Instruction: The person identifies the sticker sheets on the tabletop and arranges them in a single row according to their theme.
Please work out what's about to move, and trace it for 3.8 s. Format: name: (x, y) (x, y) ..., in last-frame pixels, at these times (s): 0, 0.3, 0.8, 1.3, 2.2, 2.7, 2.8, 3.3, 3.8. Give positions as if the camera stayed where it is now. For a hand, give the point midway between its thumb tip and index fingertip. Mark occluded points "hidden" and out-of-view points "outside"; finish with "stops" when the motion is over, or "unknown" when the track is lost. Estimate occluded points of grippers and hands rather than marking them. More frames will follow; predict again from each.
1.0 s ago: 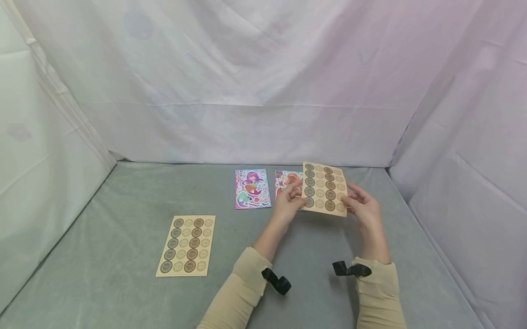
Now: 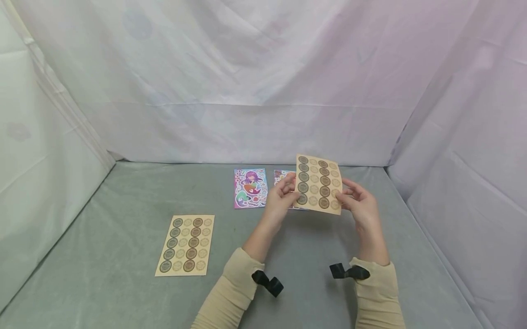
tan sheet of round stickers: (319, 184) (314, 184) (307, 185) (300, 187) (289, 193) (282, 197) (280, 198) (270, 201) (260, 208)
left hand: (299, 184) (294, 183) (287, 183) (279, 184) (266, 189) (260, 194) (257, 195) (248, 197) (238, 202)
right hand: (341, 186) (337, 187) (330, 188) (324, 188) (312, 192) (305, 195) (303, 196) (291, 200) (281, 206)

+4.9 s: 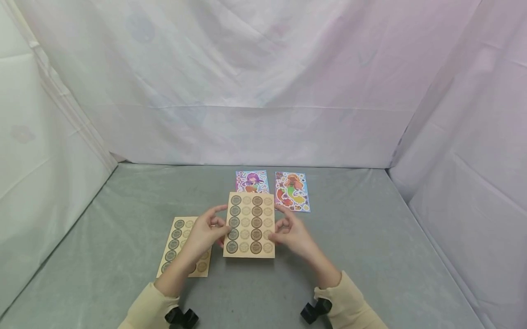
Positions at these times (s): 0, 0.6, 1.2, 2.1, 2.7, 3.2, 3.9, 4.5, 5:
tan sheet of round stickers: (250, 224) (248, 232) (246, 235) (243, 242) (241, 245) stops
left hand: (228, 218) (226, 226) (225, 231) (223, 235) stops
right hand: (272, 222) (268, 227) (266, 232) (261, 239) (260, 240) stops

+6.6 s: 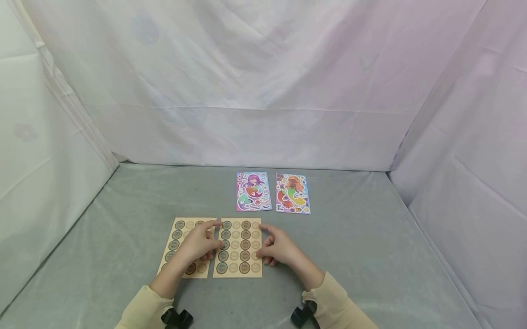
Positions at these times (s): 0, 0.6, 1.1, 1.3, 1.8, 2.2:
left hand: (223, 234) (225, 227) (229, 221) (229, 218) (230, 210) (230, 204)
right hand: (258, 241) (260, 235) (266, 227) (267, 223) (270, 215) (271, 207)

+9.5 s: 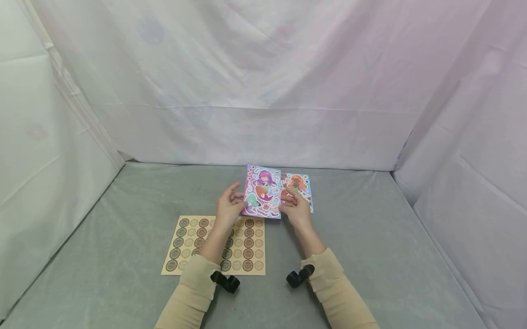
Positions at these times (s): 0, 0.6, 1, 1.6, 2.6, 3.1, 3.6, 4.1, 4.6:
purple-haired mermaid sticker sheet: (263, 191) (266, 192) (267, 194) (272, 196) (278, 206) (282, 209) (287, 214) (291, 219) (295, 225)
left hand: (243, 194) (246, 195) (249, 197) (253, 201) (260, 208) (263, 210) (268, 213) (272, 217) (276, 223)
right hand: (284, 199) (286, 199) (288, 200) (292, 204) (298, 210) (302, 211) (307, 215) (311, 219) (315, 224)

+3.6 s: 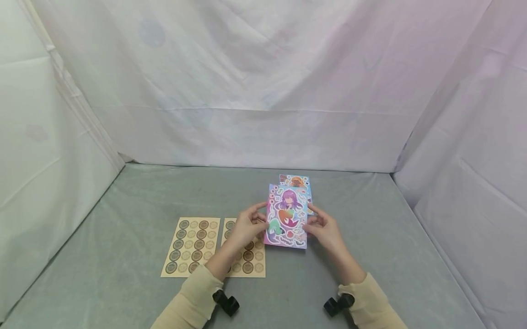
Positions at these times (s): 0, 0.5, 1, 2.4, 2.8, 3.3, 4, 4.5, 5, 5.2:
purple-haired mermaid sticker sheet: (287, 216) (291, 220) (295, 226) (302, 238) (304, 241) (305, 244) stops
left hand: (268, 214) (272, 219) (276, 225) (283, 236) (284, 238) (285, 240) stops
right hand: (307, 217) (311, 220) (315, 225) (322, 233) (323, 234) (323, 237) (322, 240) stops

